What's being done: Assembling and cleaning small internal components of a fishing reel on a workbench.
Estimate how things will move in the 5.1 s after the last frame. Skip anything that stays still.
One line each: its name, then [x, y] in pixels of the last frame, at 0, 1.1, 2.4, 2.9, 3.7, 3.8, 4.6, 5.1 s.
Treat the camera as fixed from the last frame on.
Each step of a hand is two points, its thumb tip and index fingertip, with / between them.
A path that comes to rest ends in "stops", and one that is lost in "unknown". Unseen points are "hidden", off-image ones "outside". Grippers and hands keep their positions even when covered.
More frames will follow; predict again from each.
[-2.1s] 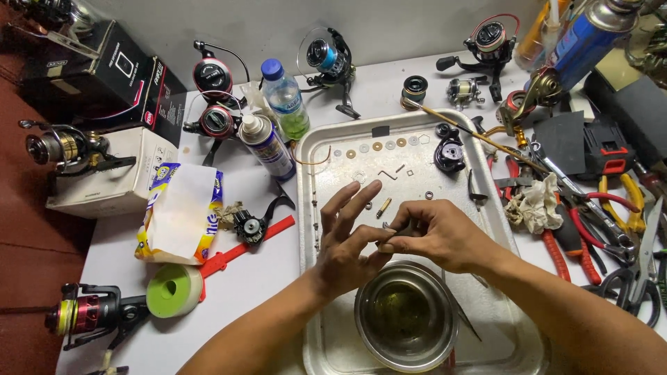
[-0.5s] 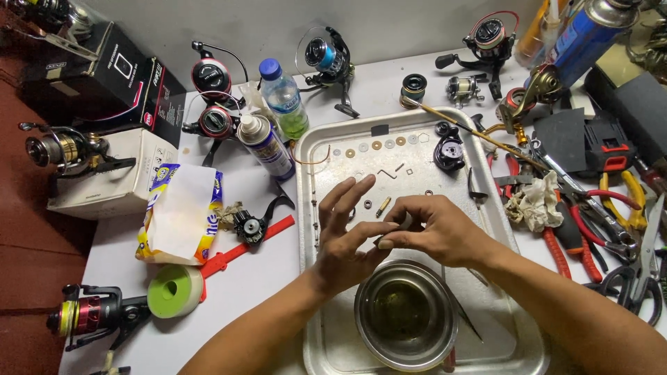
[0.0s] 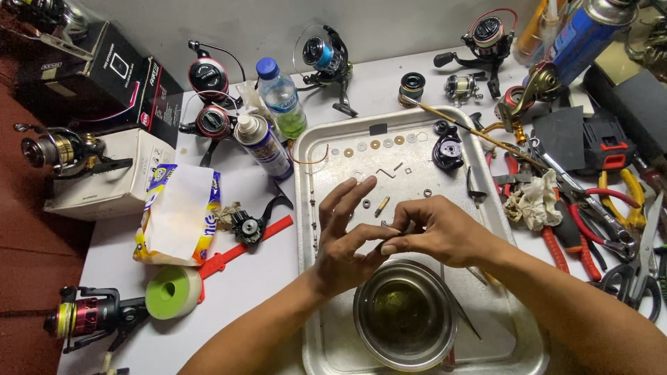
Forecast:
small cylindrical metal reel part: hidden [387, 238] [398, 297] [413, 295] stops
gray-green sandpaper strip: [394, 236] [393, 240] [411, 215] [419, 233] stops
left hand: [400, 238]/[396, 233] [395, 232]/[392, 227] [392, 307]/[398, 289] [384, 278]/[390, 256] [357, 238]/[356, 228] [359, 238]/[356, 228] [370, 252]/[368, 242] [382, 282]/[377, 263]
right hand: [384, 248]/[390, 242] [389, 240]/[384, 235] [415, 214]/[405, 209] [432, 239]/[423, 232] [412, 296]/[404, 296] [419, 288]/[415, 288] [409, 313]/[409, 300] [478, 211]/[488, 195]

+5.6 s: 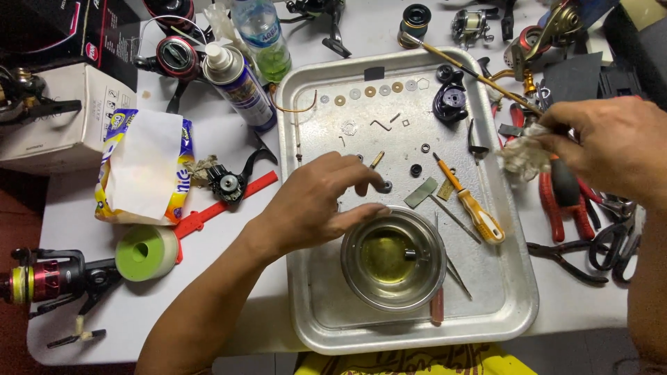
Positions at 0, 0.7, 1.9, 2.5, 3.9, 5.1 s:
small cylindrical metal reel part: [410, 253] [409, 253] [396, 246] hidden hidden hidden
crumpled white tissue: [526, 154] [344, 146] [385, 179] [406, 176] [394, 187] [405, 183]
left hand: [384, 213]/[379, 189] [360, 134]/[344, 150] [393, 184]/[405, 169] [388, 175]/[412, 169] [388, 160]/[400, 145] [396, 166]/[398, 162]
right hand: [538, 138]/[547, 132] [417, 257]/[420, 246] [406, 252]/[399, 241] [414, 182]/[434, 164] [404, 192]/[402, 166] [408, 185]/[406, 154]

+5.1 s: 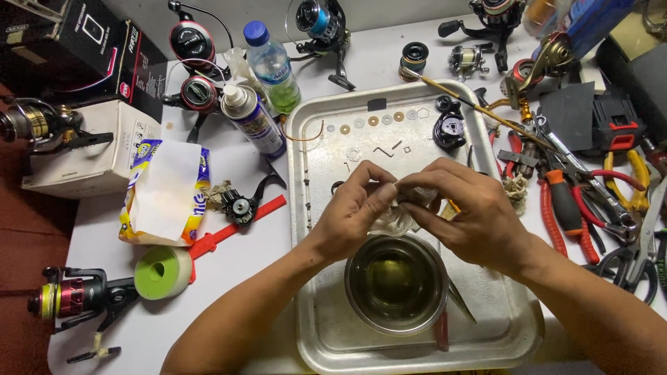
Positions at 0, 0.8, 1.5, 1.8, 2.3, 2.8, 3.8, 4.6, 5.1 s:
small cylindrical metal reel part: hidden hidden hidden [401, 192] [384, 169] [381, 187] [364, 220] [381, 273] [384, 268]
gray-green sandpaper strip: [416, 221] [416, 221] [416, 221] [416, 221] [416, 221] [416, 221] [408, 215] [391, 250] [384, 254]
crumpled white tissue: [398, 211] [397, 199] [391, 198] [402, 209] [408, 192] [493, 173] [575, 228] stops
left hand: [392, 194]/[396, 190] [390, 192]/[386, 175] [396, 199]/[391, 176] [401, 203]/[403, 191] [378, 176]/[389, 164] [381, 199]/[381, 182] [364, 228]/[364, 211] [380, 283]/[383, 267] [386, 277]/[388, 262]
right hand: [405, 212]/[402, 184] [414, 208]/[409, 191] [411, 207]/[409, 185] [411, 203]/[410, 182] [427, 192]/[425, 173] [515, 164]/[517, 153] [426, 208]/[428, 204] [419, 229]/[433, 205] [402, 258]/[385, 252]

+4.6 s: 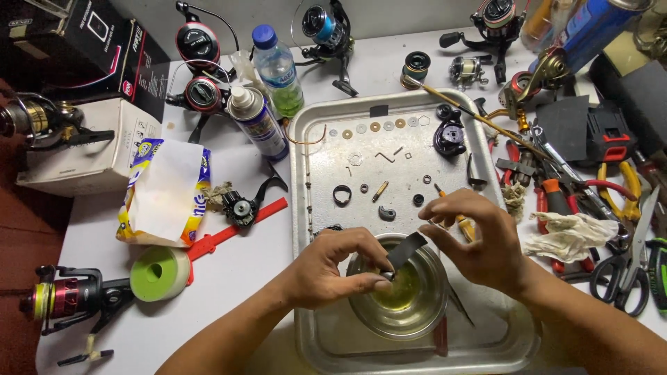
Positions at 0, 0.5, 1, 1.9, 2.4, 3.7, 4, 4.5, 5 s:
small cylindrical metal reel part: [387, 275] [390, 270] [388, 249] [400, 256] [403, 256] [396, 243] stops
gray-green sandpaper strip: [405, 250] [398, 254] [417, 239] [409, 253] [411, 254] [406, 241] stops
left hand: [385, 285]/[388, 270] [391, 280]/[394, 264] [390, 256]/[393, 237] [406, 269]/[404, 256] [400, 259]/[404, 250] [398, 246]/[396, 238] stops
right hand: [423, 233]/[439, 209] [408, 260]/[391, 254] [423, 236]/[417, 235] [407, 257]/[420, 268] [409, 255]/[408, 265] [403, 237]/[408, 249] [402, 239]/[408, 249] [410, 243]/[412, 250] [403, 244]/[406, 245]

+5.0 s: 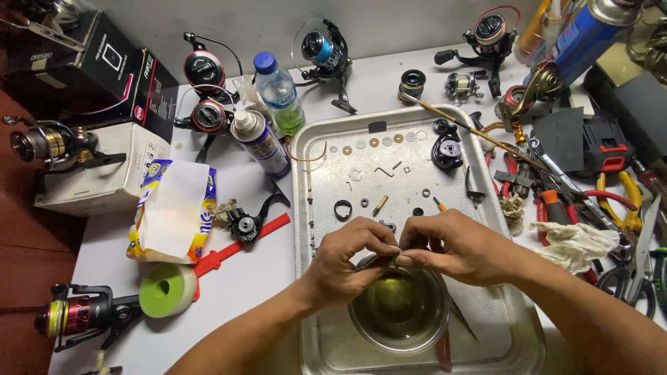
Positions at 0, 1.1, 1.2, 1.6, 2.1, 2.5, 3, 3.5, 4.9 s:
small cylindrical metal reel part: [393, 260] [394, 257] [385, 264] [387, 256] [383, 256] [388, 252] [388, 253] [385, 248] [390, 256]
gray-green sandpaper strip: [398, 257] [398, 255] [390, 260] [392, 252] [389, 252] [393, 249] [394, 249] [390, 247] [395, 251]
right hand: [400, 258]/[404, 258] [400, 252]/[409, 263] [393, 258]/[403, 260] [393, 249]/[403, 260] [393, 249]/[396, 257] [396, 250]/[397, 254] [394, 246]/[403, 254] [388, 245]/[405, 251] [396, 254]/[404, 262]

